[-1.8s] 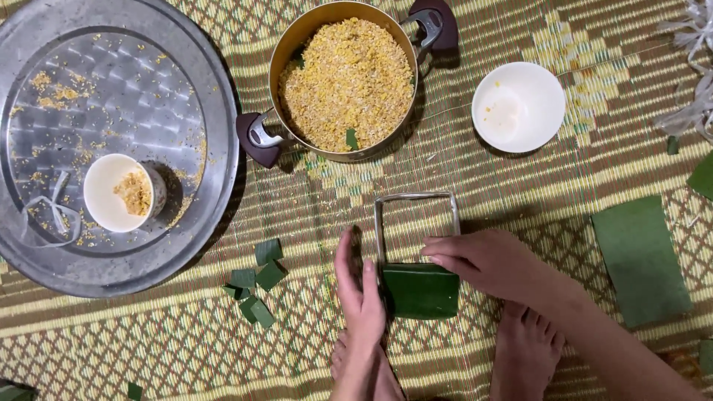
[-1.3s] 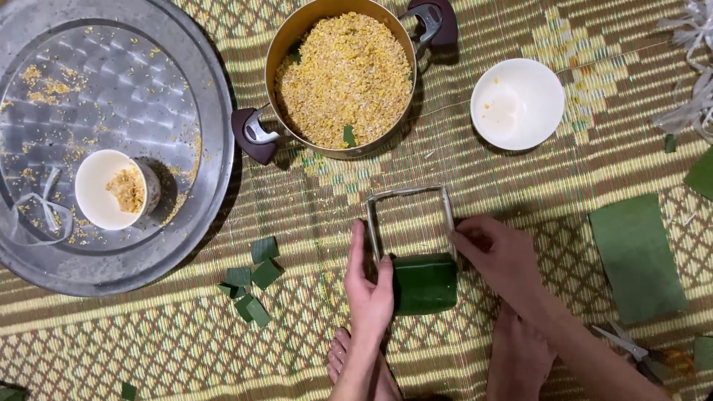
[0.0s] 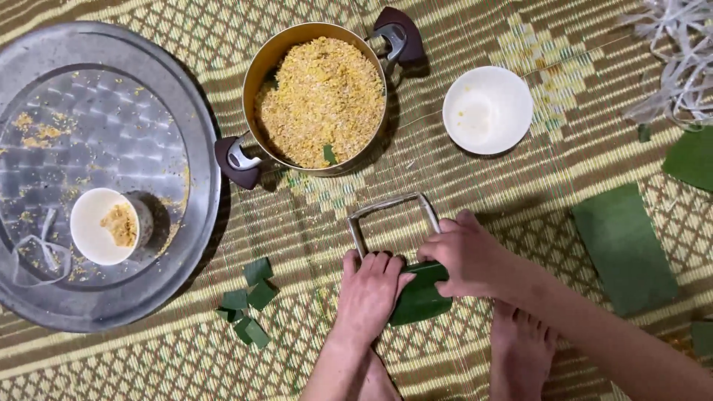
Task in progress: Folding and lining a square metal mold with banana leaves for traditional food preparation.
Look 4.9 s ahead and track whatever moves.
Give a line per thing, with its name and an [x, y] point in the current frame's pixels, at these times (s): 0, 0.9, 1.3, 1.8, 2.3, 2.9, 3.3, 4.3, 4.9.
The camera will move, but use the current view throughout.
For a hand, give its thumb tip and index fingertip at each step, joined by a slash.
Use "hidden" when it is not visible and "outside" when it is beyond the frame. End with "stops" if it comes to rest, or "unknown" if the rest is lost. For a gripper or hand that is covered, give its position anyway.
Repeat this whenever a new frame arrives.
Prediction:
square metal mold: [398, 233] [404, 234] [403, 235] [408, 231] [408, 230] [408, 232] [409, 231] [429, 236] [429, 236]
rectangular pale green banana leaf: [623, 250] [623, 250] [623, 250] [623, 250] [623, 250] [623, 250] [623, 250] [623, 250] [672, 263]
left hand: [411, 273]/[397, 269] [414, 274]/[401, 273] [417, 274]/[399, 267] [396, 288]/[403, 265] [395, 276]/[398, 269] [391, 280]/[404, 271] [395, 273]/[405, 265] [381, 333]/[376, 317] [338, 302]/[301, 282]
right hand: [447, 282]/[432, 263] [442, 270]/[441, 267] [445, 272]/[440, 264] [448, 286]/[432, 258] [444, 269]/[444, 268] [438, 258]/[453, 268] [448, 260]/[438, 257] [611, 229]/[661, 207] [682, 281]/[707, 293]

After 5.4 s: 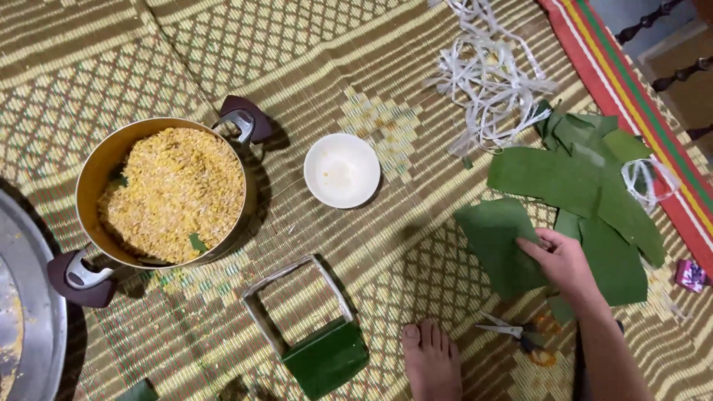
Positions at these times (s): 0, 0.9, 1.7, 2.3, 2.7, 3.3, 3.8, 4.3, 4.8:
rectangular pale green banana leaf: [502, 245] [529, 315] stops
long green banana leaf strip: [546, 178] [563, 185] [404, 358] [292, 333] [291, 342] [357, 296] [355, 289] [340, 295] [331, 300]
left hand: [419, 329]/[424, 334] [428, 333]/[440, 324] [383, 354]/[377, 304] [275, 352]/[270, 317] [233, 383]/[189, 346] [268, 355]/[245, 338] [269, 350]/[245, 322] [275, 355]/[255, 326] [286, 348]/[264, 321]
right hand: [524, 244]/[519, 238] [595, 199]/[611, 209] [432, 352]/[395, 340] [380, 324]/[337, 292] [361, 317]/[352, 304] [408, 281]/[395, 271] [400, 276]/[393, 263] [381, 281]/[372, 267] [368, 290]/[374, 288]

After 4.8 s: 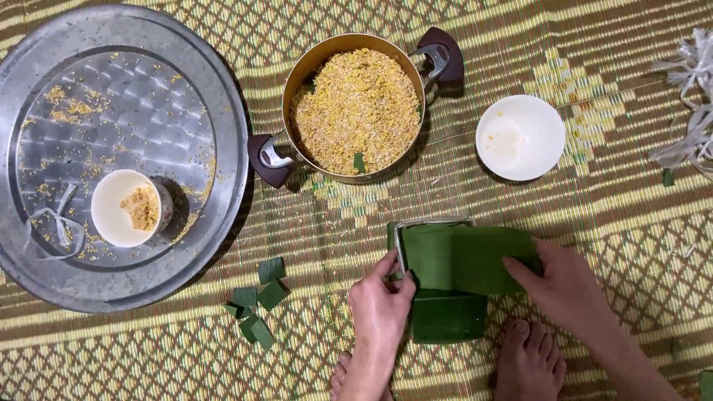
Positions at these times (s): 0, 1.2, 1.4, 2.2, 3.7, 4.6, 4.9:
square metal mold: [438, 256] [450, 257] [451, 256] [449, 258] [453, 259] stops
long green banana leaf strip: [463, 260] [445, 259] [445, 258] [443, 260] [445, 261] [414, 258] [414, 258]
left hand: [405, 282]/[393, 250] [411, 274]/[404, 251] [412, 274]/[402, 251] [369, 270]/[359, 249] [419, 272]/[402, 250] [415, 273]/[407, 246] [416, 271]/[407, 247]
right hand: [511, 267]/[514, 268] [478, 267]/[476, 247] [479, 266]/[477, 248] [477, 266]/[476, 245] [456, 291]/[441, 272] [431, 269]/[420, 237] [435, 270]/[424, 236]

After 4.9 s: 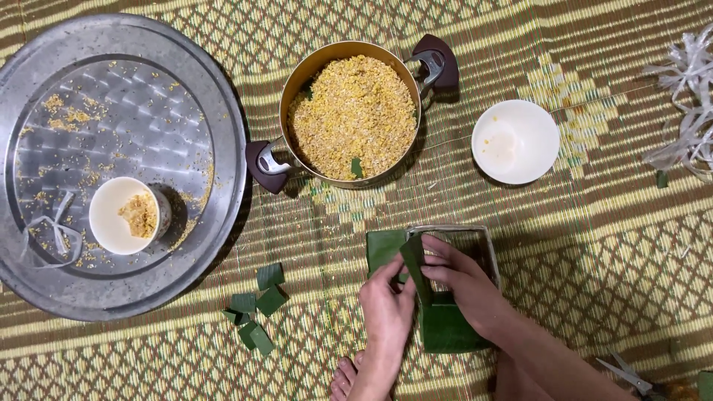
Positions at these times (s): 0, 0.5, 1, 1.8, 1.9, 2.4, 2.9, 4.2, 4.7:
long green banana leaf strip: [411, 263] [410, 263] [401, 266] [443, 263] [441, 263] [439, 262] [439, 265] stops
left hand: [414, 277]/[405, 252] [410, 279]/[411, 261] [404, 302]/[411, 289] [412, 278]/[407, 254] [410, 278]/[406, 255] [405, 278]/[401, 256] [403, 279]/[402, 256] [402, 281]/[398, 263] [404, 282]/[397, 261]
right hand: [433, 275]/[421, 241] [426, 280]/[416, 243] [423, 275]/[417, 243] [454, 267]/[442, 261] [454, 270]/[444, 262] [462, 267]/[451, 263] [457, 270]/[454, 255] [459, 274]/[455, 257] [460, 278]/[452, 270]

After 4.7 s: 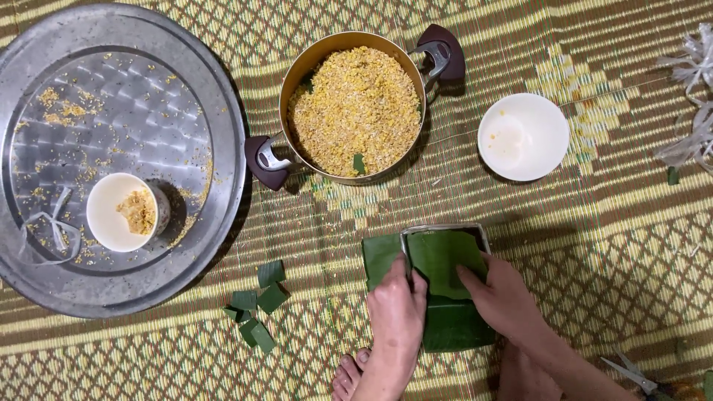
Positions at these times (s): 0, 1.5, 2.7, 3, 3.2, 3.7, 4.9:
long green banana leaf strip: [439, 263] [447, 263] [438, 268] [436, 269] [437, 268] [391, 272] [390, 255]
left hand: [407, 278]/[401, 256] [411, 270]/[403, 257] [412, 272]/[403, 255] [411, 270]/[407, 258] [410, 271]/[407, 261] [409, 293]/[409, 294] [385, 274]/[385, 263]
right hand: [465, 275]/[457, 266] [475, 245]/[454, 251] [438, 290]/[443, 267] [435, 295]/[435, 270] [439, 294]/[440, 268] [413, 280]/[412, 248] [410, 280]/[420, 257]

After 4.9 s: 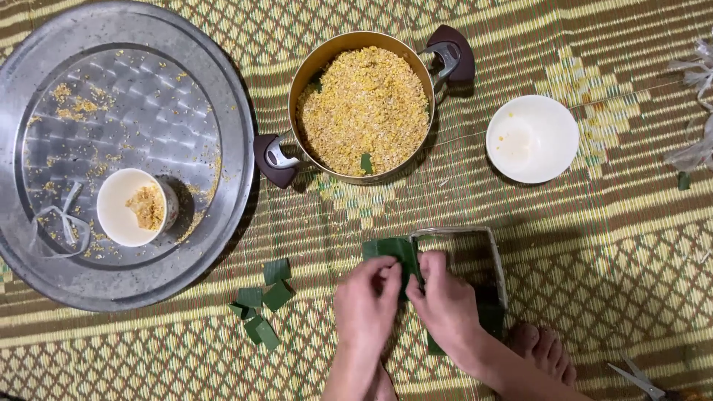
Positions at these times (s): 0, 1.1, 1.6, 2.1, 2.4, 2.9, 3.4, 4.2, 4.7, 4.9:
long green banana leaf strip: [397, 258] [383, 250] [385, 260] [383, 262] [382, 263] [379, 264] [385, 259] [386, 268] stops
left hand: [392, 278]/[392, 266] [413, 252]/[405, 247] [416, 250]/[410, 248] [421, 251]/[411, 241] [412, 245]/[411, 242] [408, 251]/[410, 244] [417, 253]/[409, 245] [413, 256]/[412, 256] [417, 280]/[411, 269] [413, 268]/[412, 268]
right hand: [416, 284]/[427, 261] [419, 282]/[441, 259] [422, 273]/[441, 263] [434, 292]/[446, 275] [430, 297]/[439, 291] [431, 301]/[436, 301] [497, 271]/[513, 284] [490, 267]/[505, 281] stops

